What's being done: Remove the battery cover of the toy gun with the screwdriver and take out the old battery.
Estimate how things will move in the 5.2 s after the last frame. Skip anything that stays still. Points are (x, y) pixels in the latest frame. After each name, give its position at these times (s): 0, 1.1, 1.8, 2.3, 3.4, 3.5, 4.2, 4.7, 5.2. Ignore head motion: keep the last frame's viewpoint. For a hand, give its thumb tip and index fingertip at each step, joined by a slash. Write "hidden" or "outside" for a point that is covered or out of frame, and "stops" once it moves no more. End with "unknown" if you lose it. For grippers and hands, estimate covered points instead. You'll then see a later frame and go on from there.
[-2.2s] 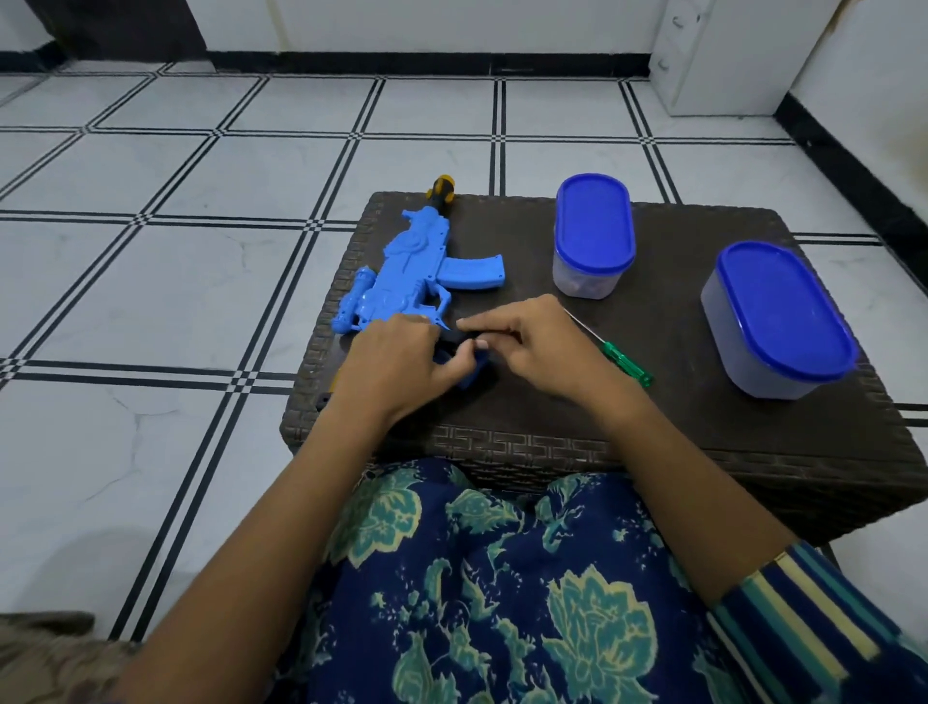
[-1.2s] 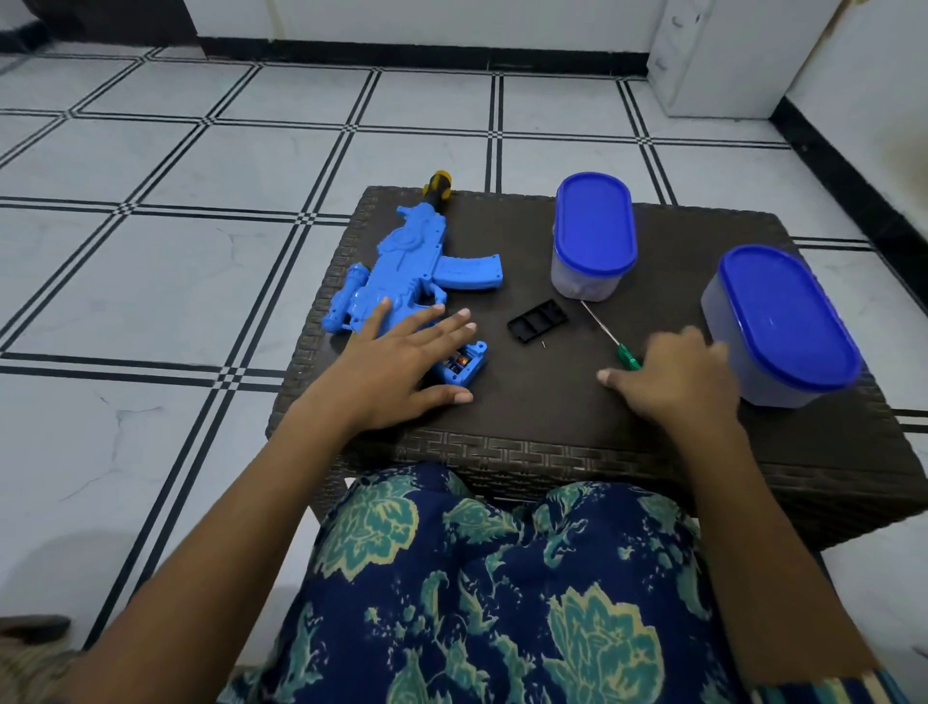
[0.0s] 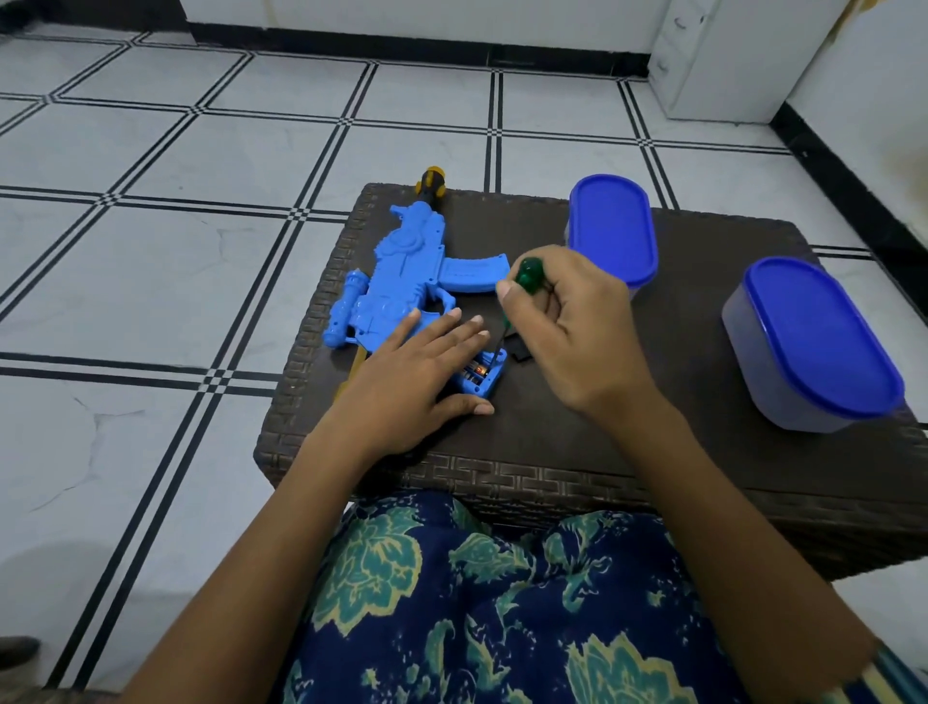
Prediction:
green-handled screwdriver: (523, 290) (478, 300) (543, 334) (593, 309) (578, 320) (548, 327) (515, 312) (538, 333) (701, 293)
copper and white AA battery: (473, 379) (473, 379) (473, 379) (473, 379) (473, 379) (473, 379) (475, 371) (476, 367) (609, 361)
left hand: (493, 399)/(488, 322) (494, 396)/(490, 333) (493, 387)/(492, 327) (492, 366)/(497, 347) (491, 398)/(471, 314) (496, 403)/(481, 317) (496, 394)/(492, 322) (476, 369)/(483, 340) (582, 362)/(566, 355)
right hand: (508, 278)/(513, 288) (467, 296)/(499, 321) (520, 324)/(522, 349) (589, 286)/(577, 307) (574, 293)/(566, 325) (543, 301)/(540, 330) (495, 299)/(505, 328) (533, 306)/(524, 325) (736, 256)/(703, 278)

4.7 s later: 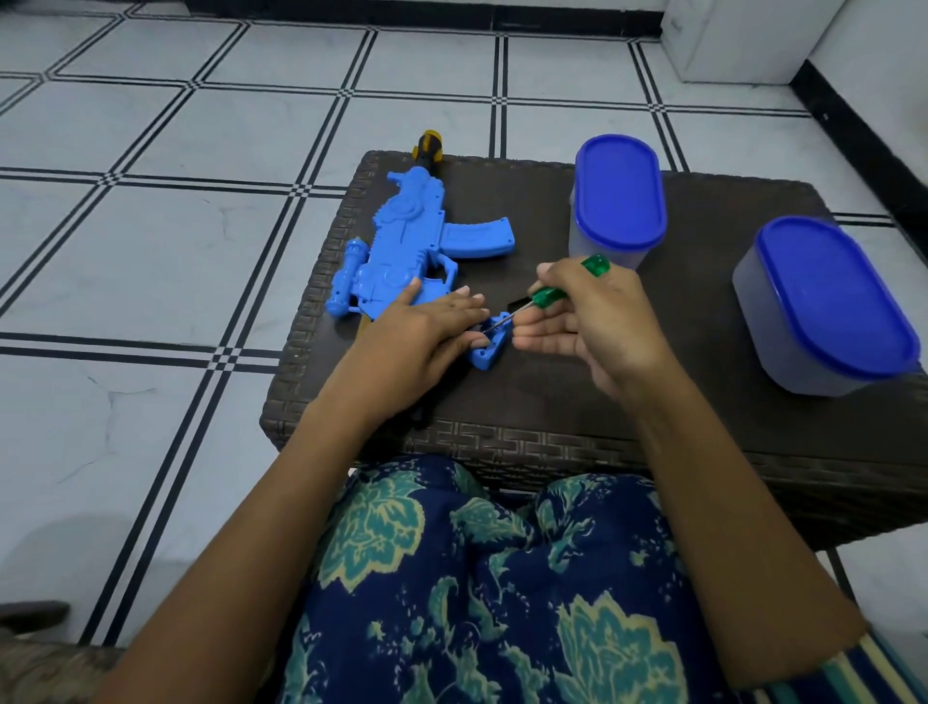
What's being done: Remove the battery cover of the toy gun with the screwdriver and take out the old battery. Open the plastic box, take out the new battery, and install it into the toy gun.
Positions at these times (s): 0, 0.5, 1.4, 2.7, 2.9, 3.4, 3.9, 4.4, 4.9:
blue toy gun: (405, 244) (405, 244) (405, 244) (405, 244) (409, 250) (415, 213) (451, 174) (448, 248) (450, 246)
green-handled screwdriver: (544, 298) (711, 252) (552, 287) (616, 294) (657, 330) stops
copper and white AA battery: (480, 329) (604, 324) hidden (588, 312) stops
copper and white AA battery: hidden hidden hidden hidden hidden hidden (433, 295) (462, 345) (463, 342)
left hand: (480, 336)/(488, 307) (589, 329)/(573, 322) (496, 364)/(460, 268) (472, 333)/(410, 263) (430, 329)/(376, 273) (415, 308)/(354, 225) (392, 280)/(348, 159) (420, 330)/(379, 240) (409, 330)/(443, 275)
right hand: (539, 270)/(530, 290) (753, 211)/(717, 236) (536, 290)/(536, 277) (599, 289)/(599, 265) (459, 349)/(480, 294) (436, 330)/(465, 297) (407, 305)/(454, 279) (446, 320)/(484, 300) (458, 325)/(447, 315)

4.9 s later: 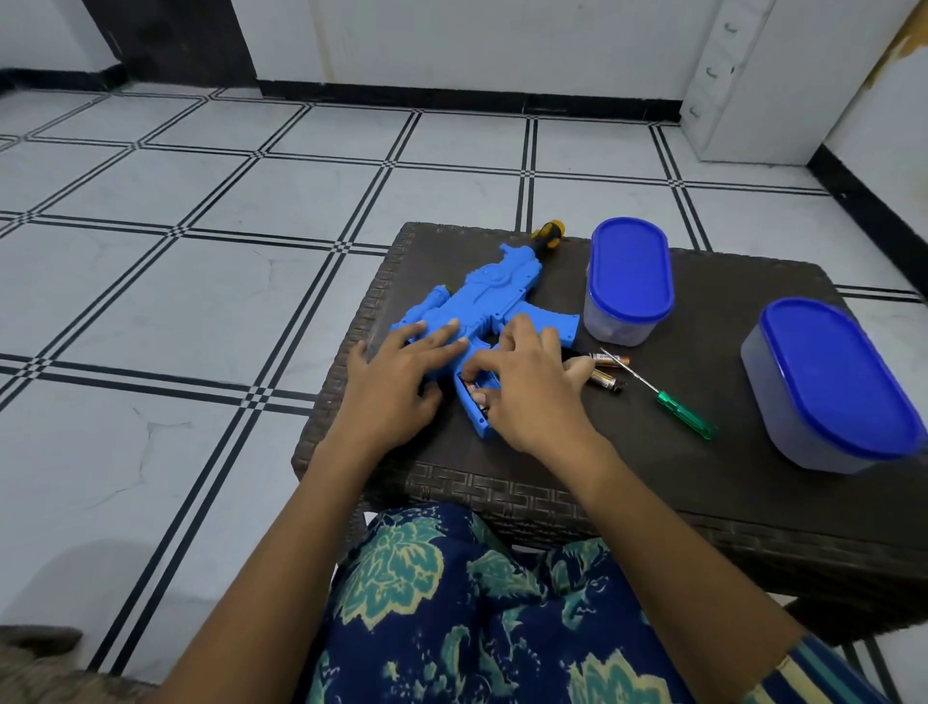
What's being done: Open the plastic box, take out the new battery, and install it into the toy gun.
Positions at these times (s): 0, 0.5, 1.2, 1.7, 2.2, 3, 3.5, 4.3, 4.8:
green-handled screwdriver: (661, 396) (661, 396) (673, 396) (683, 395) (759, 396) stops
copper and white AA battery: (480, 398) (525, 394) (590, 388) (613, 389) (636, 390) stops
blue oval lid: (841, 376) (841, 376) (841, 376) (841, 376) (841, 376) (833, 367) (811, 377) (695, 286) (638, 266)
left hand: (432, 384)/(465, 335) (432, 384)/(465, 334) (560, 392)/(588, 357) (604, 406)/(624, 364) (841, 403)/(846, 358) outside/(873, 381) (902, 399)/(867, 367) (695, 247)/(680, 213) (605, 256)/(620, 259)
right hand: (476, 382)/(466, 372) (465, 374)/(482, 377) (593, 396)/(603, 382) (634, 393)/(651, 376) (790, 449)/outside (777, 443)/(848, 417) (765, 446)/(838, 410) (768, 440)/(904, 366) (755, 407)/(785, 396)

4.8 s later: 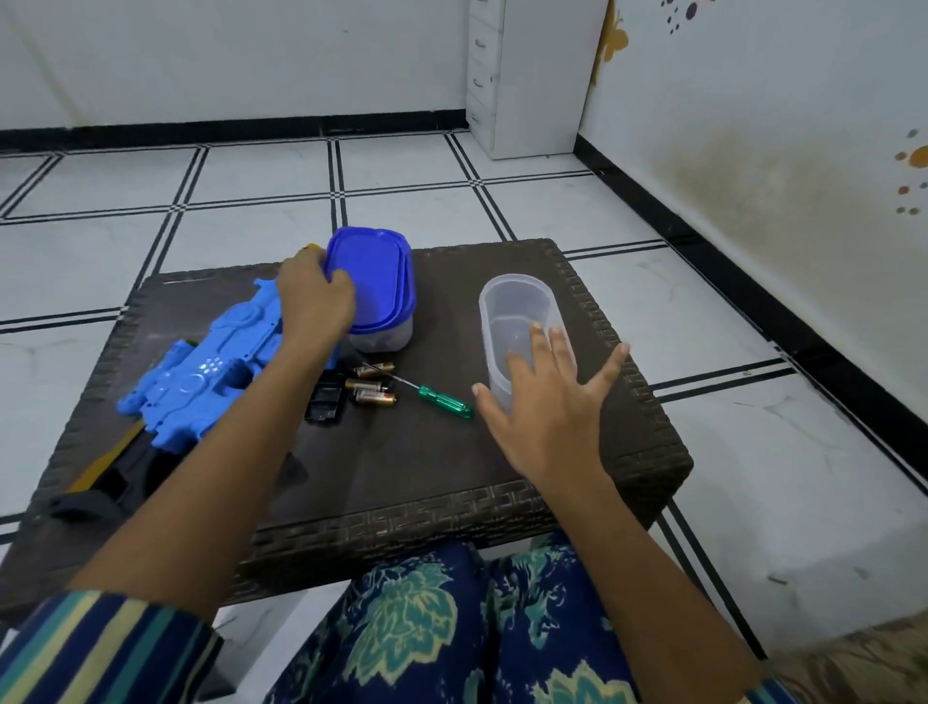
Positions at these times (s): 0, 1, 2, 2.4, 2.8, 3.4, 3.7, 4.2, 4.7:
copper and white AA battery: (374, 369) (365, 358) (374, 323) (497, 313) hidden hidden hidden hidden hidden
copper and white AA battery: (365, 385) (365, 391) hidden hidden hidden (498, 343) hidden hidden hidden
copper and white AA battery: (376, 398) (353, 403) (394, 331) (520, 328) (505, 354) (445, 335) (445, 335) hidden hidden
blue oval lid: (365, 277) (352, 280) (352, 280) (352, 280) (352, 280) (346, 274) (415, 284) (520, 319) (521, 332)
left hand: (329, 276)/(346, 275) (346, 359)/(361, 352) (369, 330)/(371, 340) (510, 309)/(499, 309) (464, 293)/(460, 279) (330, 301)/(287, 282) (447, 305)/(437, 283) (460, 317)/(480, 325) (496, 337)/(481, 350)
right hand: (481, 380)/(511, 361) (356, 402)/(359, 377) (412, 338)/(430, 351) (521, 332)/(540, 319) (516, 346)/(533, 344) (359, 262)/(391, 305) (432, 279)/(436, 294) (559, 320)/(557, 351) (551, 331)/(560, 360)

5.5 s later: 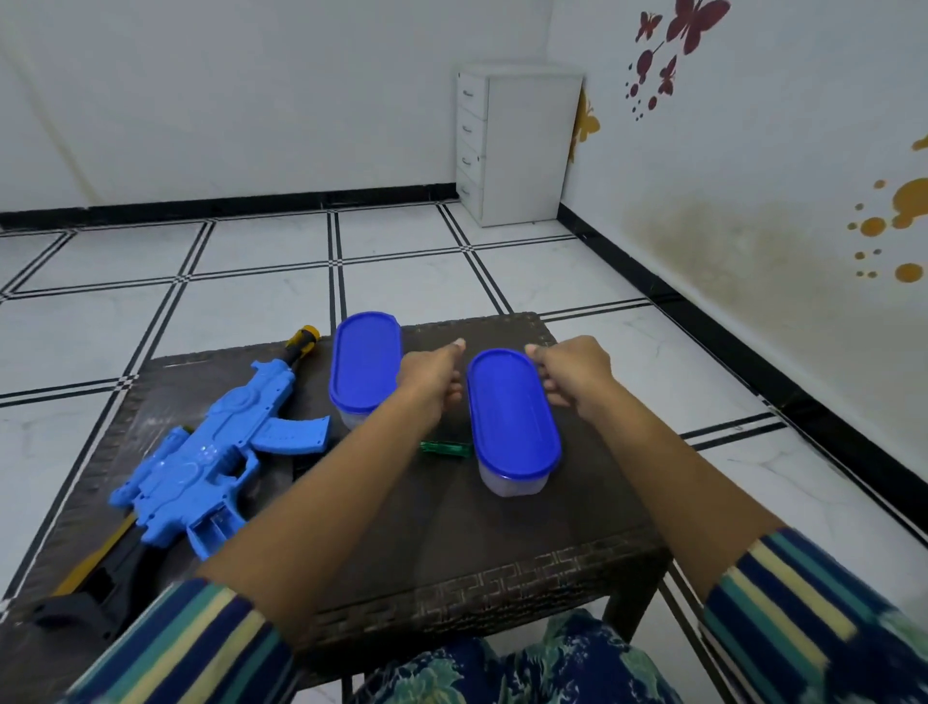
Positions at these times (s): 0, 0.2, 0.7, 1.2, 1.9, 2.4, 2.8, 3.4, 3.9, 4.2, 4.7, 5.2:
blue oval lid: (365, 360) (365, 360) (365, 360) (365, 360) (384, 380) (379, 369) (380, 348) (490, 403) (508, 401) stops
left hand: (467, 340)/(463, 362) (486, 351)/(475, 369) (475, 353)/(482, 377) (370, 300)/(384, 306) (366, 331)/(367, 340) (317, 310)/(373, 325) (372, 331)/(369, 348) (457, 387)/(474, 372) (478, 413)/(484, 388) (378, 366)/(385, 348) (333, 442)/(347, 406) (252, 441)/(268, 421)
right hand: (524, 346)/(533, 359) (523, 350)/(530, 369) (529, 353)/(530, 383) (434, 324)/(441, 328) (373, 331)/(390, 339) (366, 300)/(381, 302) (387, 260)/(393, 275) (490, 446)/(473, 411) (504, 477)/(494, 449) (461, 391)/(457, 387) (370, 404)/(367, 402) (362, 399)/(367, 404)

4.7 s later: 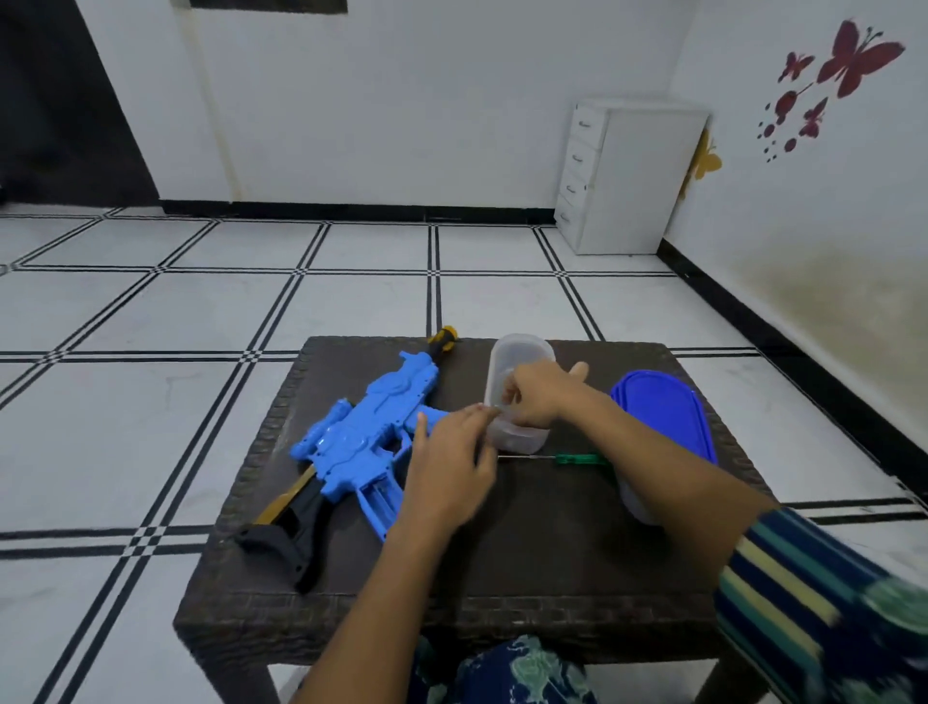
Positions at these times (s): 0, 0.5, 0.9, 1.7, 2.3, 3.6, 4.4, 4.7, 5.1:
white AA battery: hidden (502, 409) (506, 375) (413, 429) (391, 495) hidden hidden hidden hidden
white AA battery: hidden hidden hidden hidden (495, 445) (495, 445) (504, 400) (507, 387) (510, 371)
left hand: (486, 439)/(498, 407) (415, 425)/(427, 408) (412, 426)/(425, 411) (399, 425)/(400, 417) (357, 451)/(362, 436) (359, 462)/(366, 446) (445, 444)/(471, 423) (397, 434)/(422, 420) (354, 444)/(379, 433)
right hand: (509, 409)/(503, 407) (500, 403)/(501, 409) (503, 377)/(490, 372) (414, 439)/(430, 431) (391, 500)/(389, 486) (363, 483)/(381, 482) (514, 411)/(506, 412) (508, 402)/(522, 405) (502, 376)/(506, 363)

